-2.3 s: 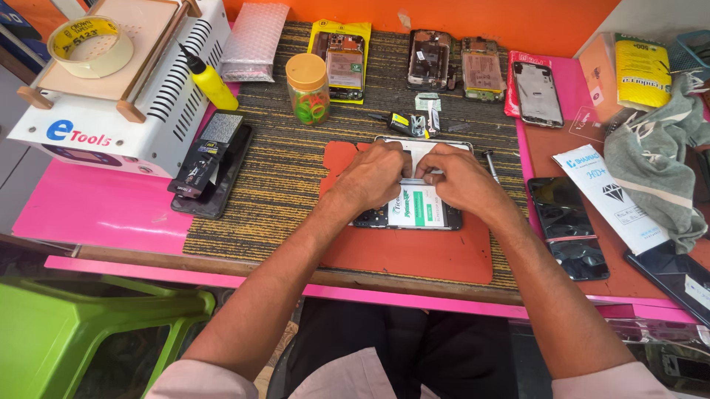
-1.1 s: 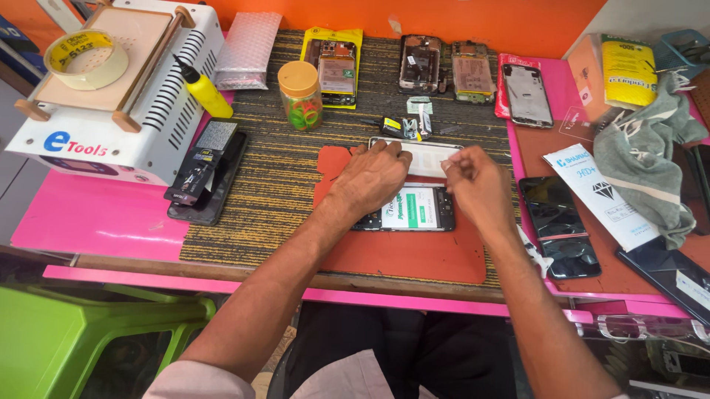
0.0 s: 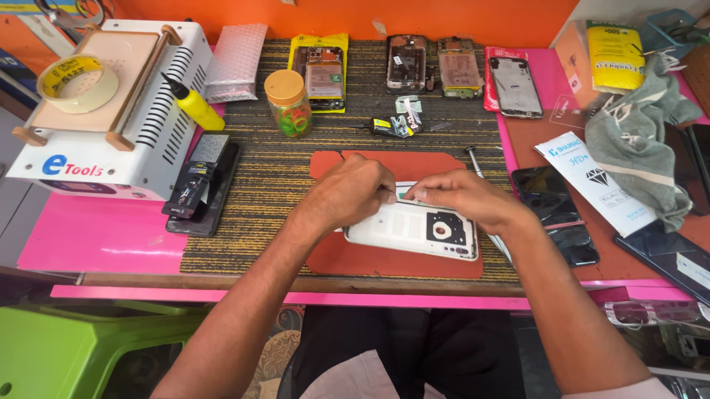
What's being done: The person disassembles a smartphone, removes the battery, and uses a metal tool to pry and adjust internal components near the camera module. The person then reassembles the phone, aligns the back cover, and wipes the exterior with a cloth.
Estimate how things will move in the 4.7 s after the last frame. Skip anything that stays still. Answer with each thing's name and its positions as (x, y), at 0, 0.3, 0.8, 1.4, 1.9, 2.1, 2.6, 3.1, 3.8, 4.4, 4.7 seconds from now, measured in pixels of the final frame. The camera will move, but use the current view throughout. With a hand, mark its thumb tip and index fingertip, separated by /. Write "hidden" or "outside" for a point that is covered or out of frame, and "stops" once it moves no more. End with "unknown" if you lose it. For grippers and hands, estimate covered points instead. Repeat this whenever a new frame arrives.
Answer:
white phone back cover: (410, 229) (410, 219) (403, 219) (400, 220) (404, 222) (401, 223) (398, 221) stops
left hand: (384, 195)/(392, 192) (377, 190)/(383, 189) (376, 188)/(377, 188) (370, 187)/(376, 188) (370, 192)/(379, 191) (374, 195)/(376, 193) (397, 197)/(371, 197) (395, 196)/(371, 198) (390, 198)/(379, 188) (395, 199)/(381, 192) (395, 201)/(379, 192)
right hand: (420, 197)/(407, 201) (420, 198)/(417, 194) (407, 195)/(416, 196) (416, 192)/(412, 195) (411, 201)/(411, 191) stops

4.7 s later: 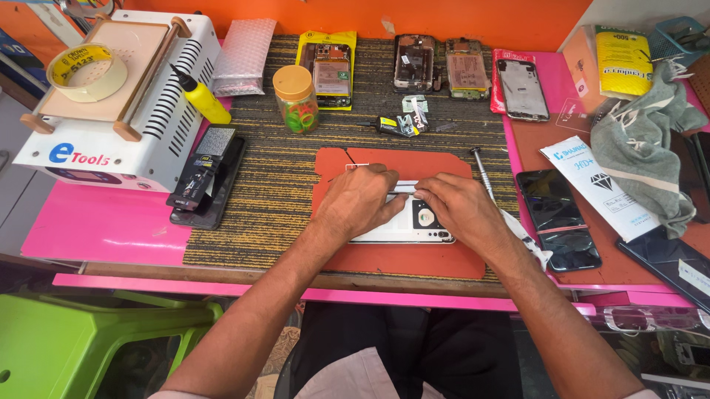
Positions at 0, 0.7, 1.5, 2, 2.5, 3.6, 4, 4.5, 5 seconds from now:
white phone back cover: (399, 221) (398, 227) (393, 232) (393, 218) (389, 217) (402, 203) (392, 196) (399, 192) (401, 185)
left hand: (402, 199)/(386, 189) (399, 200)/(385, 199) (387, 205)/(376, 204) (383, 197)/(380, 187) (377, 196)/(373, 190) (400, 236)/(394, 172) (393, 231)/(381, 158) (395, 229)/(381, 147) (396, 224)/(383, 146)
right hand: (417, 196)/(418, 187) (423, 211)/(414, 201) (456, 164)/(453, 159) (486, 244)/(502, 227) (510, 290)/(517, 288) (451, 347)/(457, 343) (538, 275)/(529, 273) (643, 50)/(666, 21) (707, 43)/outside

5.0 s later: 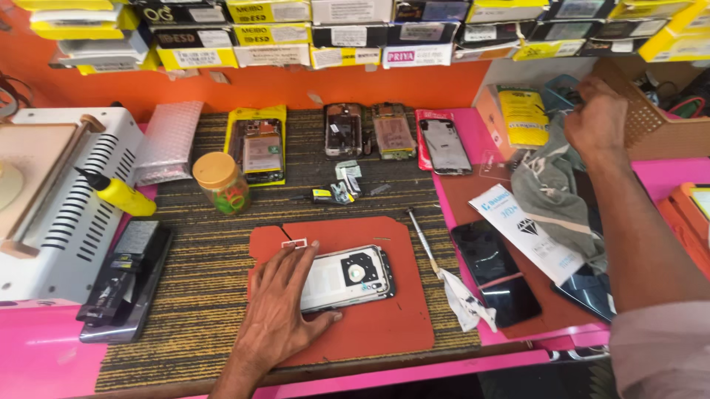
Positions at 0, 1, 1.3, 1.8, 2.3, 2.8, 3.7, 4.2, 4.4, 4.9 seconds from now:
white phone back cover: (336, 278) (333, 285) (333, 284) (333, 289) (356, 324) (353, 358) stops
left hand: (337, 319)/(312, 242) (334, 319)/(311, 251) (332, 320)/(310, 248) (330, 324)/(313, 252) (350, 368)/(325, 285) outside/(327, 335) outside/(324, 362) outside/(324, 359) stops
right hand: (586, 107)/(582, 89) (600, 116)/(603, 106) (607, 113)/(612, 111) (598, 109)/(601, 107) (606, 238)/(611, 228) (441, 338)/(438, 331) (383, 351)/(376, 343) stops

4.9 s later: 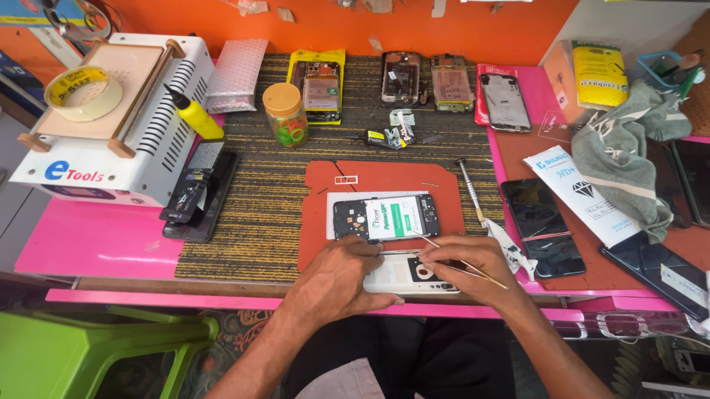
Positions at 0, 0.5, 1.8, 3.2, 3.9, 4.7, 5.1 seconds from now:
metal tweezers: (466, 264) (503, 222) (483, 277) (486, 240) stops
left hand: (392, 306)/(376, 265) (389, 311)/(376, 262) (392, 297)/(395, 257) stops
right hand: (428, 268)/(422, 257) (475, 222)/(495, 190) (457, 277)/(451, 273) (447, 291)/(442, 281) (425, 293)/(424, 288) (422, 294)/(417, 289) (420, 296)/(417, 289)

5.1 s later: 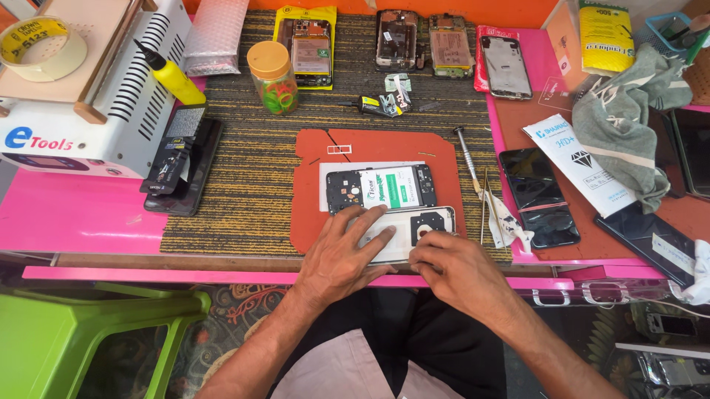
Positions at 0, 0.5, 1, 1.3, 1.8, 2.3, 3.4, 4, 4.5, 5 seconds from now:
white phone back cover: (402, 235) (402, 236) (401, 235) (401, 236) (402, 237) (401, 237) (391, 211) (421, 218) (387, 207) (370, 139)
left hand: (389, 273)/(392, 228) (389, 273)/(392, 229) (390, 275)/(392, 230) (390, 276)/(392, 230) (390, 275)/(393, 230) (390, 276)/(392, 230) (392, 253)/(363, 190) (419, 272)/(380, 219) (356, 206)/(356, 195) (353, 116)/(359, 109)
right hand: (417, 267)/(414, 260) (415, 266)/(409, 258) (427, 267)/(423, 253) (425, 267)/(421, 259) (424, 267)/(426, 258) (430, 264)/(423, 260) (457, 230)/(455, 220) (443, 212)/(441, 207) (431, 189)/(428, 183) (440, 147)/(441, 145)

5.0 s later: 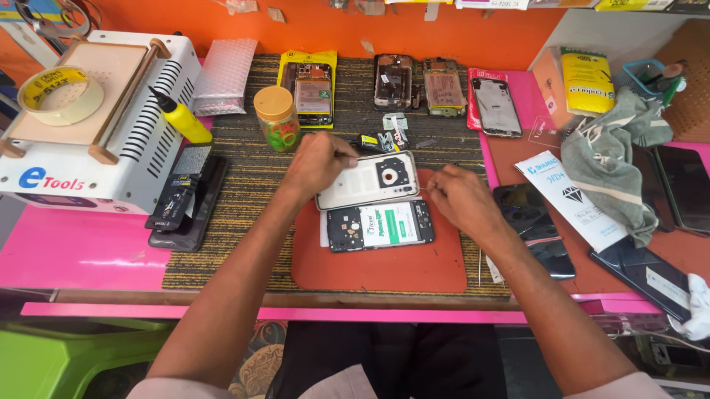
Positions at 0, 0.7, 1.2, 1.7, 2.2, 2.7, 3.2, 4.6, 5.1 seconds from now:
white phone back cover: (367, 182) (371, 190) (378, 187) stops
metal tweezers: (480, 266) (480, 266) (480, 266) (480, 266) (480, 266) (480, 266) (480, 266) (479, 204) (453, 205)
left hand: (351, 161)/(357, 154) (371, 172)/(376, 166) (375, 167)/(375, 165) (377, 166)/(372, 164) (377, 169)/(373, 164) (380, 169)/(373, 163) stops
right hand: (434, 190)/(435, 188) (393, 171)/(395, 168) (391, 168)/(393, 162) (391, 167)/(394, 166) (396, 167)/(394, 162) (395, 165)/(397, 162) (432, 153)/(431, 149) (464, 199)/(469, 189) (432, 212)/(430, 188)

